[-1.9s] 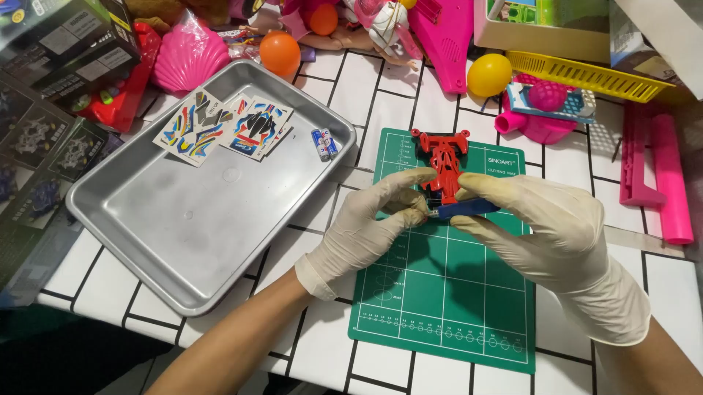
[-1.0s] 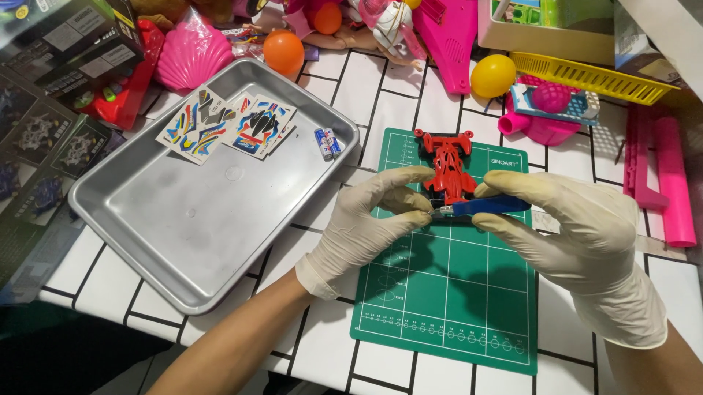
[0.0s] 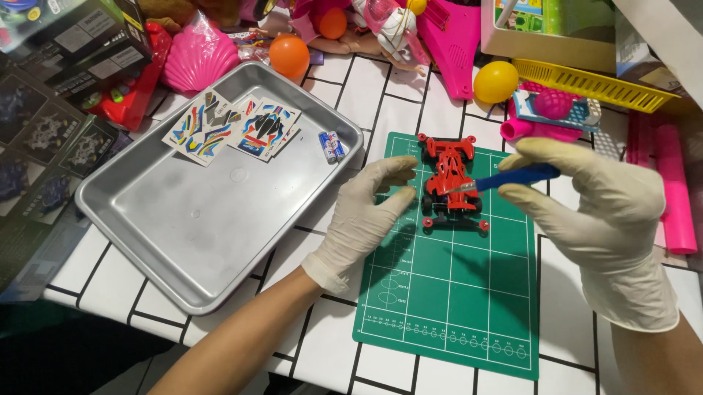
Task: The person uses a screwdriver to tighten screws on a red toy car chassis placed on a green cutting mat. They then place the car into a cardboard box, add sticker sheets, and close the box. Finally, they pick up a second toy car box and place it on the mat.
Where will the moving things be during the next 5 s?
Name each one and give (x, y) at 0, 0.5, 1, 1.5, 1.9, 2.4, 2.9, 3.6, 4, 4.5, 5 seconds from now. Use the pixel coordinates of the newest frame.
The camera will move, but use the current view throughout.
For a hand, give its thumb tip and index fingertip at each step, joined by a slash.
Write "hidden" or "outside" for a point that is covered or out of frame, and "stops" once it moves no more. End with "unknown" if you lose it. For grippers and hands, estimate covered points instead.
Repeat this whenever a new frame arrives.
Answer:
blue-handled screwdriver: (507, 178) (465, 83) (451, 97) (443, 104) (441, 105) (440, 106) (437, 108) stops
left hand: (412, 192)/(416, 160) (421, 151)/(408, 110) (432, 154)/(412, 118) stops
right hand: (497, 186)/(526, 143) (453, 91)/(473, 55) (443, 104)/(460, 75) (437, 108)/(448, 82) (435, 111)/(446, 85) (432, 114)/(442, 87) (443, 110)/(431, 86) (439, 100)/(431, 82) (436, 107)/(429, 88) stops

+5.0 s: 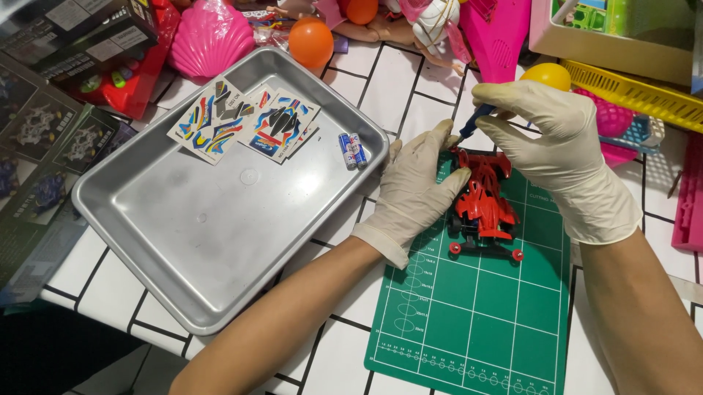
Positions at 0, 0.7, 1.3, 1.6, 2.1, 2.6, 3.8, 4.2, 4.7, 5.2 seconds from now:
blue-handled screwdriver: (475, 120) (474, 122) (472, 122) (473, 123) (474, 122) (474, 124) (497, 113) (544, 127) (587, 126) (596, 124)
left hand: (467, 172)/(450, 123) (465, 173)/(451, 122) (466, 173)/(450, 123) (467, 173)/(451, 123) (467, 174)/(451, 123) (465, 173)/(451, 122) (468, 172)/(452, 124) (460, 163)/(447, 112) (326, 115)/(326, 103) (306, 122)/(317, 115)
right hand: (475, 114)/(479, 96) (470, 121)/(476, 98) (472, 119)/(473, 97) (475, 116)/(471, 99) (479, 117)/(473, 97) (470, 126)/(467, 100) (480, 124)/(495, 84) (525, 141)/(551, 100) (573, 137)/(597, 96) (576, 137)/(607, 91)

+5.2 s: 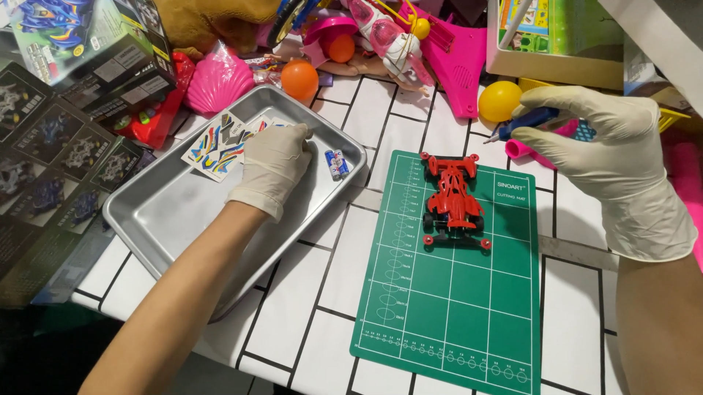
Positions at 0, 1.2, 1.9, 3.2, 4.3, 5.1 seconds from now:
blue-handled screwdriver: (523, 123) (478, 158) (476, 160) (476, 161) (468, 159) (479, 161)
left hand: (298, 145)/(307, 139) (431, 182)/(426, 139) (433, 183)/(432, 146) (434, 182)/(431, 147) (438, 187)/(434, 154) (444, 194)/(439, 158)
right hand: (510, 135)/(527, 96) (474, 166)/(481, 136) (469, 167)/(477, 140) (462, 176)/(472, 148) (463, 162)/(468, 127) (478, 162)/(490, 128)

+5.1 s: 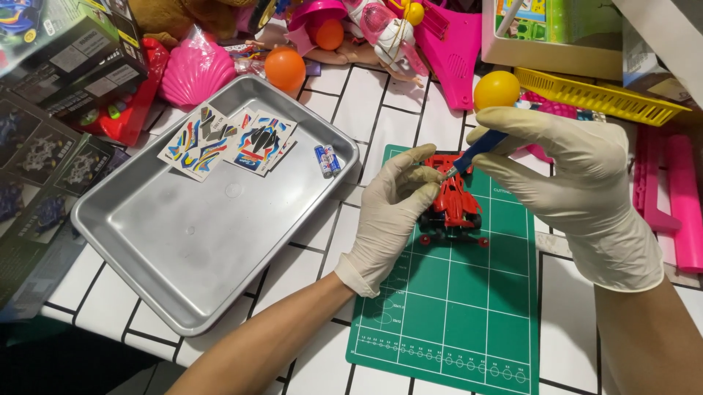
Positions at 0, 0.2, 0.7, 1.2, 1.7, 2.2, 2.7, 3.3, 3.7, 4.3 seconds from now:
blue-handled screwdriver: (475, 151) (480, 147) (475, 151) (473, 152) (480, 146) (480, 147) (477, 150) (510, 110) (498, 116) (493, 119)
red toy car: (453, 199) (453, 199) (453, 199) (453, 199) (453, 199) (453, 199) (453, 199) (448, 189) stops
left hand: (437, 187)/(431, 148) (443, 190)/(433, 150) (443, 190)/(432, 149) (441, 190)/(432, 149) (445, 190)/(433, 148) (445, 189)/(433, 149) (442, 188)/(433, 149) (451, 198)/(451, 170) (458, 212)/(454, 182) (458, 210)/(453, 184)
right hand: (474, 153)/(487, 116) (477, 154)/(493, 112) (474, 156)/(485, 119) (472, 157)/(482, 122) (476, 150)/(493, 112) (476, 152)/(492, 110) (477, 154)/(488, 117) (506, 113)/(523, 74) (496, 118)/(506, 84) (488, 125)/(497, 88)

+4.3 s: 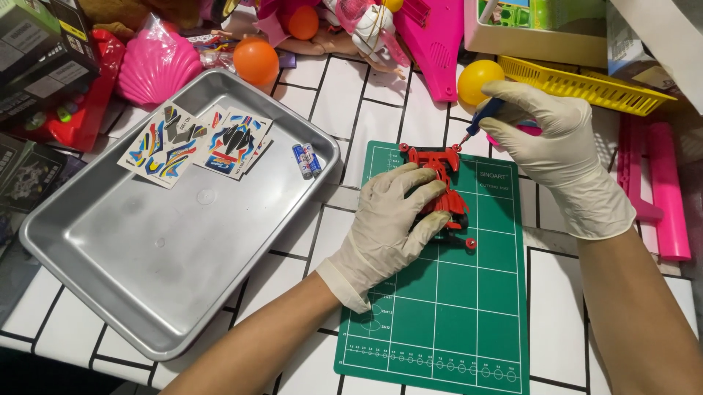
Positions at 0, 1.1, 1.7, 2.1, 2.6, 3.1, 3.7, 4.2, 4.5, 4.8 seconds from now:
right hand: (477, 123)/(486, 84) (473, 124)/(482, 89) (485, 114)/(481, 90) (475, 116)/(482, 97) (475, 117)/(476, 99) (469, 125)/(472, 98) stops

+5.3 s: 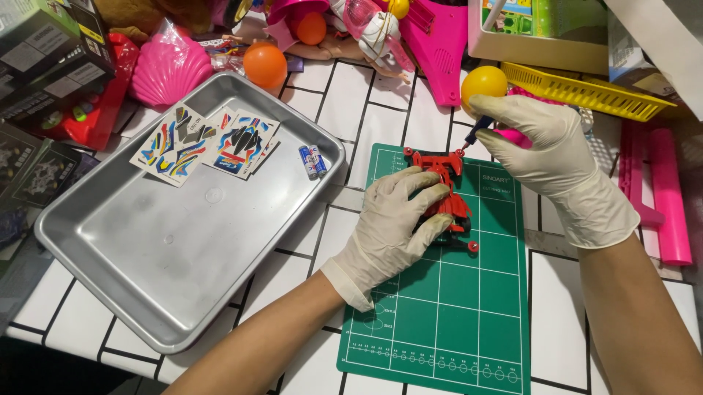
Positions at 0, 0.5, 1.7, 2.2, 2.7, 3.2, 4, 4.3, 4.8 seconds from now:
blue-handled screwdriver: (478, 129) (483, 130) (566, 185) (568, 229) (573, 232) (587, 249) stops
red toy car: (440, 195) (440, 195) (439, 200) (440, 201) (439, 195) (441, 195) (402, 123) (370, 86) (396, 124)
white cardboard box tray: (663, 46) (663, 46) (663, 46) (663, 46) (663, 46) outside outside (494, 248) (443, 260)
left hand: (451, 217)/(447, 189) (452, 217)/(445, 189) (430, 196)/(441, 187) (445, 200)/(428, 191) (454, 197)/(413, 145) (454, 202)/(401, 123) (409, 131)/(359, 84) (371, 91)/(323, 40) (398, 128)/(360, 76)
right hand: (474, 131)/(473, 102) (467, 138)/(475, 106) (567, 187)/(582, 176) (570, 238)/(577, 240) (563, 242)/(579, 251) (681, 144)/outside (585, 220)/(579, 205) (427, 339)/(429, 337) (413, 337)/(391, 333)

